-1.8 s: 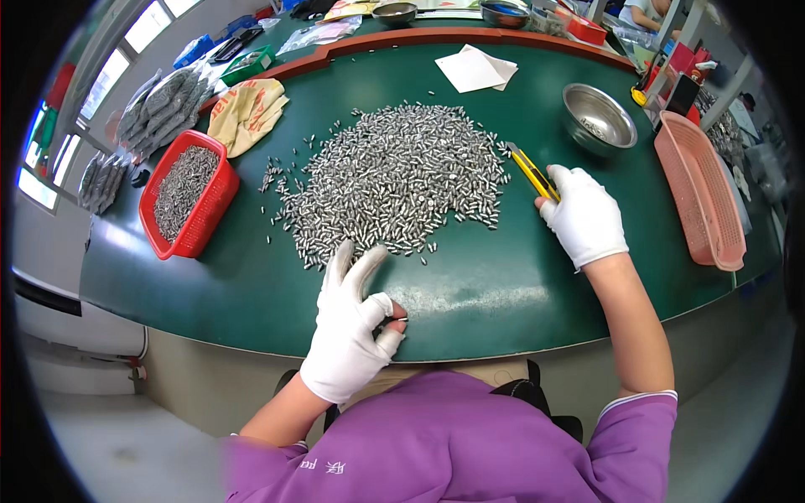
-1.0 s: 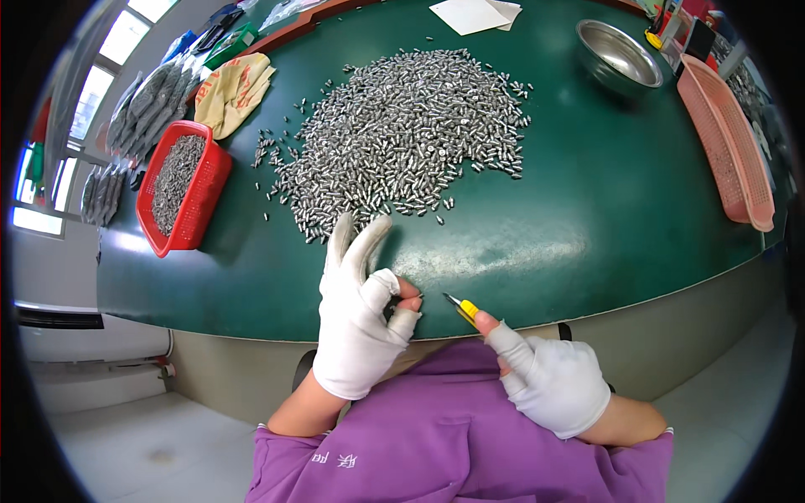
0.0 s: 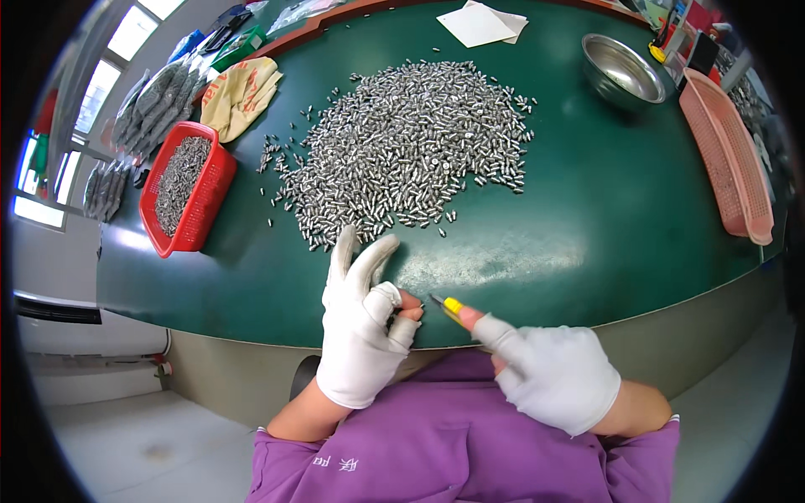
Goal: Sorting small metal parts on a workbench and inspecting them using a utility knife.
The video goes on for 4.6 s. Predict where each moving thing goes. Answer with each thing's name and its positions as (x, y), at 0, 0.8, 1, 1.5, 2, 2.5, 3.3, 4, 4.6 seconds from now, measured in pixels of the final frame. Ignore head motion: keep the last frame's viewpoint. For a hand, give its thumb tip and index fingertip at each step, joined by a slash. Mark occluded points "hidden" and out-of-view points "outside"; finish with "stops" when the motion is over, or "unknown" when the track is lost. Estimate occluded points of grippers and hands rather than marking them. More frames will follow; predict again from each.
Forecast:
yellow utility knife: (463, 316) (591, 175) (591, 175) (591, 175) (591, 175) (591, 175) (591, 175) (592, 168) (482, 330)
small metal part: hidden hidden hidden hidden hidden hidden (420, 244) (427, 306) (431, 306)
left hand: (402, 305)/(394, 303) (392, 262)/(395, 245) (409, 255)/(416, 237) (415, 249)/(431, 252) (410, 248)/(422, 236) (421, 250)/(430, 241) (407, 245)/(414, 251) (422, 314)/(416, 308) (423, 316)/(419, 306)
right hand: (513, 356)/(479, 303) (463, 218)/(460, 208) (458, 225)/(456, 215) (454, 217)/(450, 209) (463, 226)/(455, 216) (439, 253)/(432, 239) (445, 246)/(438, 233) (596, 191)/(610, 178) (505, 376)/(494, 312)

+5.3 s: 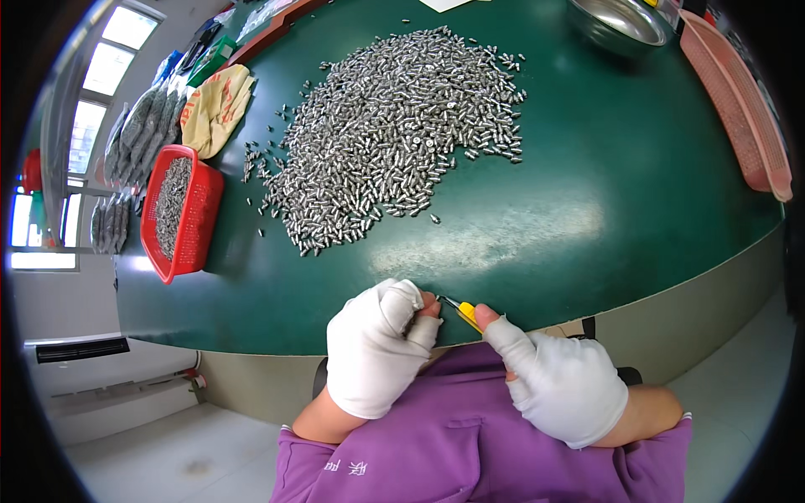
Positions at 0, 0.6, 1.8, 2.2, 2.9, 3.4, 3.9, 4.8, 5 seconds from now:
yellow utility knife: (475, 319) (526, 257) (622, 145) stops
handful of small metal parts: hidden hidden (407, 247) (389, 259) (382, 257) (407, 246) (389, 258) (393, 247) (383, 255)
left hand: (431, 308)/(419, 310) (417, 301)/(406, 295) (394, 249)/(397, 243) (370, 247)/(386, 233) (376, 248)/(389, 232) (401, 245)/(406, 239) (375, 238)/(399, 248) (378, 242)/(402, 241) (361, 238)/(395, 236)
right hand: (510, 370)/(483, 307) (568, 298)/(536, 233) (424, 238)/(413, 220) (426, 230)/(413, 217) (444, 208)/(438, 199) (423, 233)/(422, 215) (444, 200)/(435, 189) (437, 190)/(436, 181) (442, 194)/(445, 185)

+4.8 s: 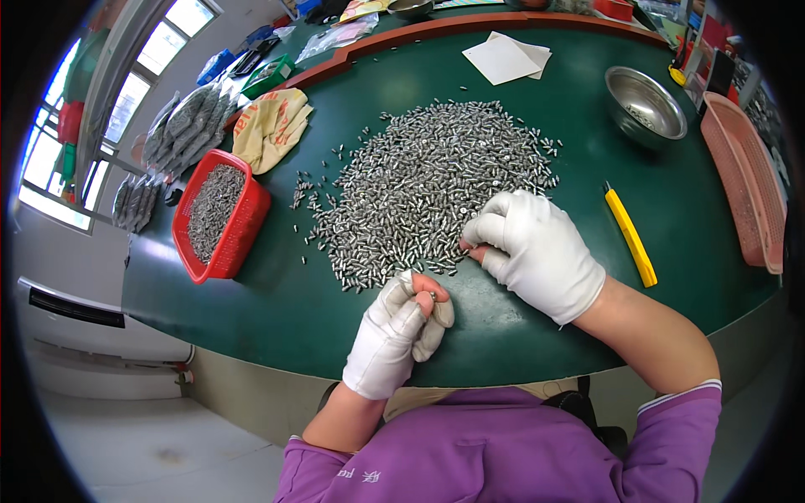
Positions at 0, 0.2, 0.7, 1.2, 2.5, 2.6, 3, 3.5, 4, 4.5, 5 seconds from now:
left hand: (422, 293)/(439, 294) (410, 287)/(434, 289) (437, 299)/(445, 284) (430, 297)/(440, 295) (425, 290)/(435, 302) (425, 294)/(435, 304) (436, 296)/(446, 288) (428, 292)/(438, 296) (433, 297)/(444, 284) stops
right hand: (475, 255)/(475, 247) (478, 259)/(481, 251) (451, 296)/(447, 280) (475, 257)/(471, 250) (466, 281)/(460, 272) (468, 278)/(463, 269) (455, 292)/(453, 278) (471, 270)/(463, 261) (462, 282)/(462, 269) (475, 260)/(476, 253) (458, 282)/(455, 271)

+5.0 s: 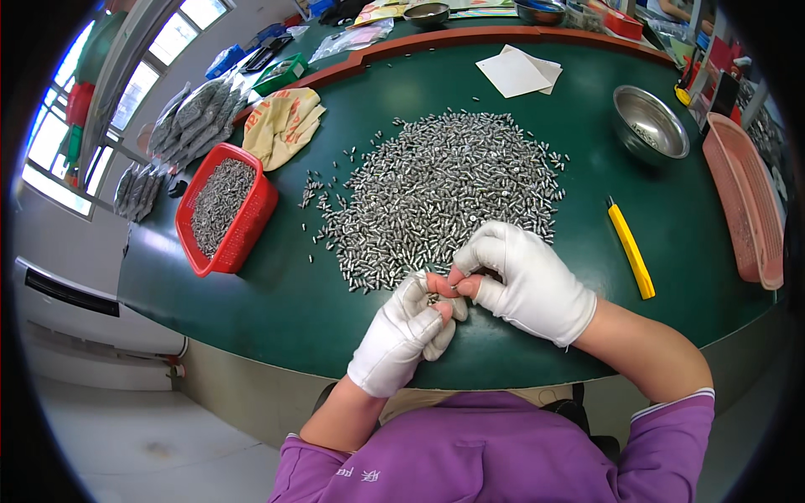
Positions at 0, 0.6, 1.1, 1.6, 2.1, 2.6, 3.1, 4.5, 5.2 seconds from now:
left hand: (442, 298)/(452, 292) (432, 294)/(443, 297) (428, 296)/(440, 291) (446, 301)/(449, 298) (432, 293)/(450, 300) (438, 300)/(448, 301) (439, 297)/(443, 296) (263, 173)/(272, 170) (446, 313)/(444, 296)
right hand: (463, 287)/(461, 276) (477, 280)/(471, 270) (489, 263)/(484, 256) (461, 304)/(459, 288) (507, 240)/(504, 237) (489, 269)/(490, 262) (466, 301)/(462, 282) (483, 269)/(484, 260) (465, 313)/(461, 302)

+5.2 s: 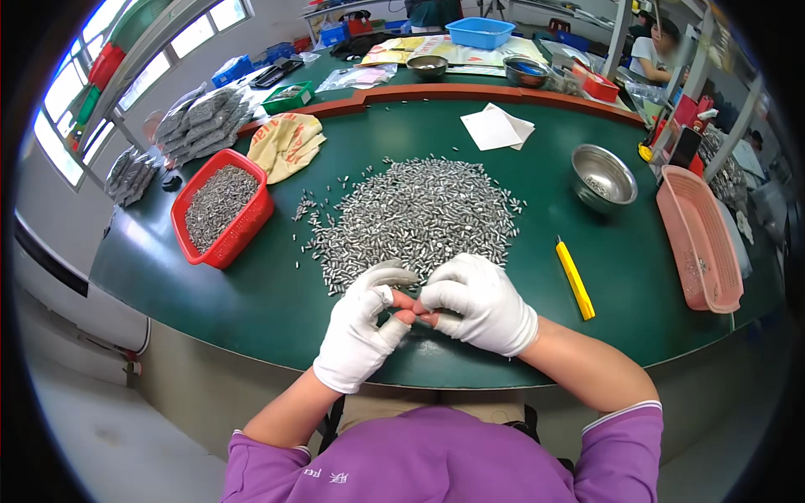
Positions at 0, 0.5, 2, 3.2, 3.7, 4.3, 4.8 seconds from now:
yellow utility knife: (575, 278) (568, 265) (454, 374) (596, 256) stops
small metal part: (416, 312) (423, 346) (429, 353) (337, 305) (366, 316) (394, 310) hidden
left hand: (411, 319)/(410, 304) (411, 350)/(411, 341) (414, 354)/(412, 351) (342, 310)/(323, 303) (368, 321)/(356, 311) (391, 311)/(389, 300) (396, 301)/(405, 295)
right hand: (427, 319)/(425, 307) (553, 271)/(566, 246) (478, 418)/(463, 372) (479, 336)/(456, 307) (494, 373)/(461, 353) (589, 395)/(594, 377) (461, 260)/(442, 246)

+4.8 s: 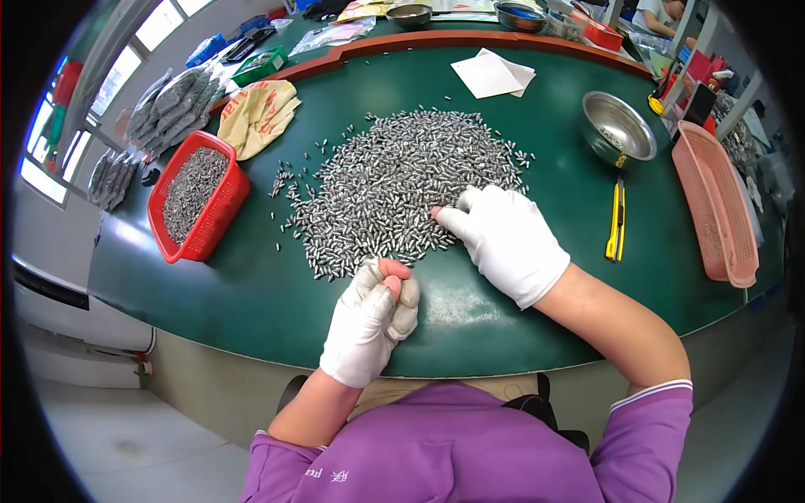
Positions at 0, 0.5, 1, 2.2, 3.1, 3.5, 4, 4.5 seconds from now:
small metal part: hidden hidden (438, 283) (422, 281) (417, 278) (415, 277) hidden hidden
left hand: (390, 283)/(401, 273) (401, 276)/(416, 266) (432, 284)/(439, 276) (412, 276)/(424, 284) (402, 272)/(416, 286) (408, 274)/(414, 283) (417, 280)/(424, 273) (429, 287)/(427, 285)
right hand: (464, 226)/(440, 210) (471, 259)/(462, 251) (447, 279)/(445, 269) (453, 288)/(451, 273) (445, 279)/(430, 265) (463, 248)/(467, 241) (448, 263)/(453, 250) (452, 255)/(458, 238)

